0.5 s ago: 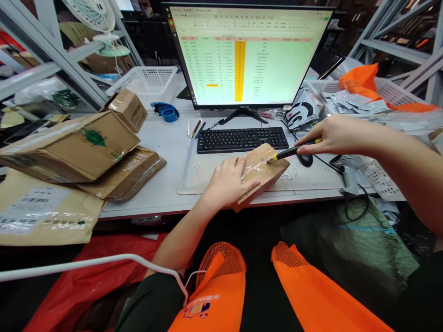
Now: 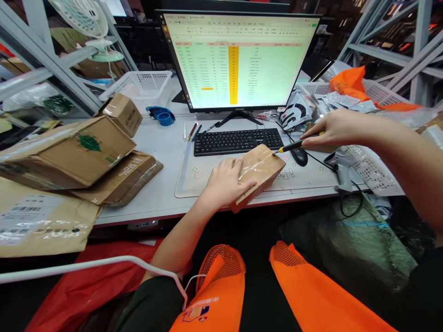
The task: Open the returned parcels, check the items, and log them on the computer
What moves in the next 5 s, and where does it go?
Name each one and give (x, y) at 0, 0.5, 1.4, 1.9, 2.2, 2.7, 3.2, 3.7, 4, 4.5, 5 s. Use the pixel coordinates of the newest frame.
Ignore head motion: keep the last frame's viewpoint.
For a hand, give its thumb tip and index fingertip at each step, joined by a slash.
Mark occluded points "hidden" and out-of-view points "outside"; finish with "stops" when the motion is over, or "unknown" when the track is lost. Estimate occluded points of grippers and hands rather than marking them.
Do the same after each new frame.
small brown cardboard box with clear tape: (258, 173) (251, 180) (250, 181) (251, 179) (251, 178) (250, 178) (240, 180) (244, 178) (242, 180) (247, 180) (252, 178)
yellow and black utility knife: (296, 145) hidden hidden hidden hidden hidden (275, 166) (266, 156) (251, 161) (252, 159) (281, 164)
left hand: (254, 180)/(244, 160) (273, 151)/(270, 152) (283, 144)/(272, 153) (287, 143)/(272, 152) (283, 150)/(270, 153) (271, 144)/(266, 147) (248, 147)/(238, 149) (218, 160)/(219, 164) (216, 159)/(219, 155) (219, 159)/(222, 153) (224, 160)/(227, 155)
right hand: (303, 144)/(306, 140) (282, 165)/(280, 163) (271, 155)/(273, 156) (278, 152)/(280, 163) (281, 157)/(281, 166) (280, 159)/(280, 167) (278, 170)/(282, 162) (277, 164)/(271, 151) (256, 169)/(247, 158) (252, 169)/(246, 164) (281, 175)/(276, 168)

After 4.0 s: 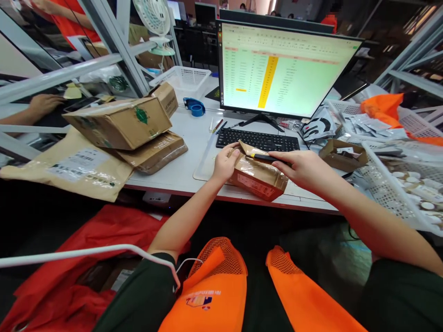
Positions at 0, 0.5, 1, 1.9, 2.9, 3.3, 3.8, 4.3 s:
small brown cardboard box with clear tape: (258, 173) (262, 175) (266, 174) (270, 174) (273, 166) (271, 172) (268, 173) (259, 186)
yellow and black utility knife: (269, 159) (271, 157) (296, 167) (297, 189) (297, 189) hidden hidden hidden
pale blue-white product box: hidden hidden hidden hidden (270, 163) (270, 172) (275, 177) (280, 178)
left hand: (239, 149)/(241, 147) (241, 150)/(244, 146) (246, 152)/(248, 148) (267, 149)/(257, 154) (254, 161)/(245, 158) (236, 153)/(235, 152) (258, 171)/(277, 165) (262, 184)/(277, 169)
right hand: (273, 163)/(267, 154) (270, 163)/(265, 157) (296, 173)/(292, 167) (289, 162)/(280, 160) (301, 152)/(302, 149) (292, 203)/(290, 192) (268, 204)/(294, 183) (279, 213)/(312, 178)

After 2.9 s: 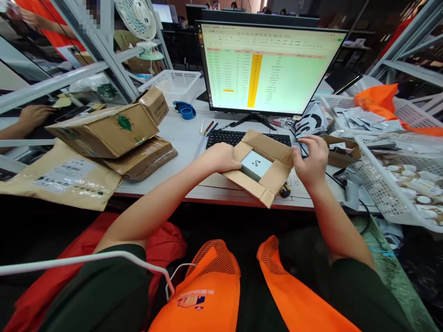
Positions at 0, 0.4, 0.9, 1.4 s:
small brown cardboard box with clear tape: (260, 168) (257, 174) (258, 175) (244, 190)
pale blue-white product box: (256, 165) (257, 174) (263, 179) (263, 181)
left hand: (240, 164)/(231, 161) (221, 157)/(221, 156) (245, 174)/(264, 166) (244, 189)/(259, 173)
right hand: (286, 153)/(288, 149) (278, 206)/(278, 194) (259, 207)/(285, 183) (266, 216)/(297, 180)

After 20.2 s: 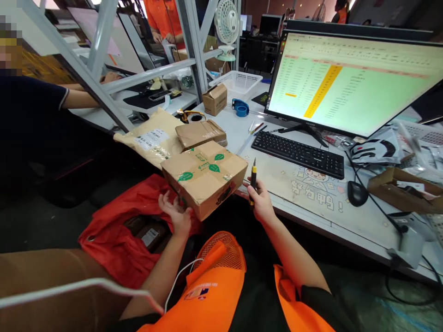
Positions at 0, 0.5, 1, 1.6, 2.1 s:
yellow and black utility knife: (253, 182) (265, 168) (288, 211) (269, 201) (301, 209)
cardboard box with green leaf tape: (217, 165) (231, 176) (243, 171) (245, 170) (248, 176)
right hand: (249, 185)/(249, 179) (258, 174)/(262, 166) (281, 217)/(282, 208) (266, 209)/(265, 192) (302, 212)/(301, 197)

